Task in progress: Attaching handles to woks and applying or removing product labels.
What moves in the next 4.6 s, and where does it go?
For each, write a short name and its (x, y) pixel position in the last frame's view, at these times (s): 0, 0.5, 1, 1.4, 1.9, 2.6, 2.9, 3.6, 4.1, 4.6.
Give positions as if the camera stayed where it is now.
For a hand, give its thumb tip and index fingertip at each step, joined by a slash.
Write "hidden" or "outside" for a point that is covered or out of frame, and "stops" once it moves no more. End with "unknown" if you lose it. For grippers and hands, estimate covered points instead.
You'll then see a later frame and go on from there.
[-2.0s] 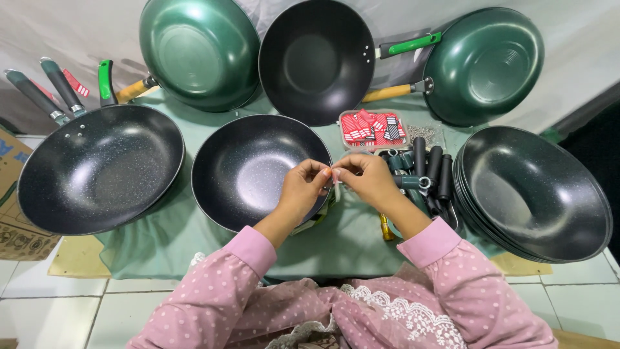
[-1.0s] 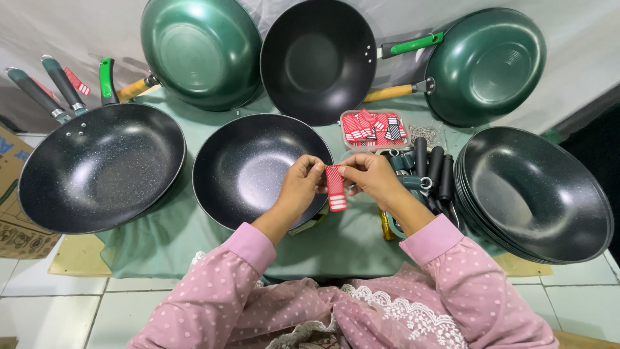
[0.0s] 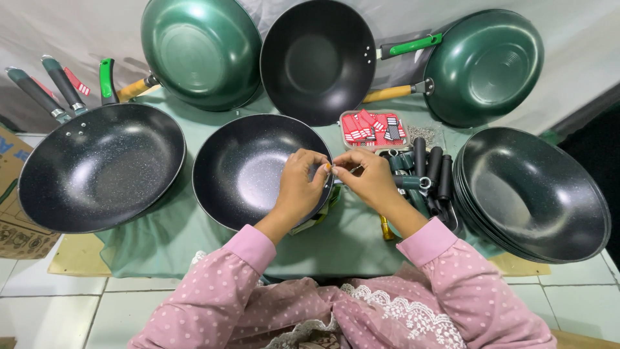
red and white patterned hang tag: (324, 177) (324, 176) (323, 191) (334, 197) (339, 187) (330, 179) (354, 161) (393, 183) (417, 220) hidden
left hand: (326, 166)/(326, 168) (320, 160)/(331, 163) (331, 171)/(332, 160) (336, 177)/(335, 170) (327, 168)/(329, 165) (324, 150)/(322, 149) (341, 158)/(338, 154) (383, 177)/(384, 174) (420, 207)/(421, 204) (434, 194)/(435, 191)
right hand: (336, 171)/(334, 163) (336, 168)/(334, 165) (338, 167)/(335, 163) (341, 163)/(340, 161) (343, 162)/(340, 156) (349, 165)/(347, 157) (366, 154)/(360, 148) (408, 155)/(408, 148) (434, 203)/(433, 198) (430, 197)/(432, 193)

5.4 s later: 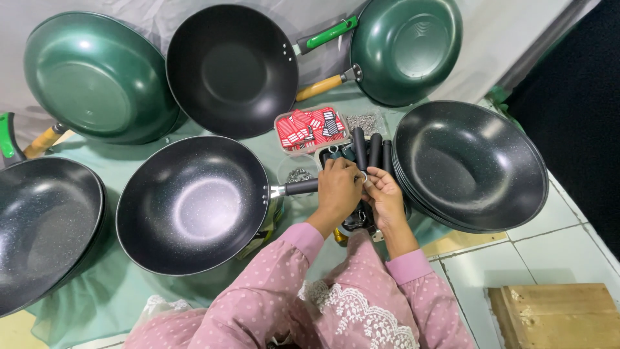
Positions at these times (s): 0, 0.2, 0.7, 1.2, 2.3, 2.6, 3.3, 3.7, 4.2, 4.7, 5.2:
red and white patterned hang tag: hidden hidden hidden hidden hidden hidden hidden hidden hidden (361, 187) (346, 193)
left hand: (360, 182)/(359, 181) (361, 181)/(359, 180) (363, 181)/(359, 181) (364, 181)/(358, 177) (360, 178)/(359, 179) (361, 178)/(361, 179) (357, 180)/(362, 171) (357, 181)/(362, 168) (355, 180)/(360, 166) (355, 179)/(359, 167) (337, 168)/(338, 156)
right hand: (364, 182)/(370, 170) (362, 182)/(367, 168) (364, 183)/(371, 165) (361, 187)/(371, 166) (361, 181)/(360, 178) (366, 179)/(364, 178) (367, 182)/(366, 179) (365, 185)/(364, 180) (365, 182)/(363, 180) (367, 183)/(365, 182) (371, 179)/(370, 175)

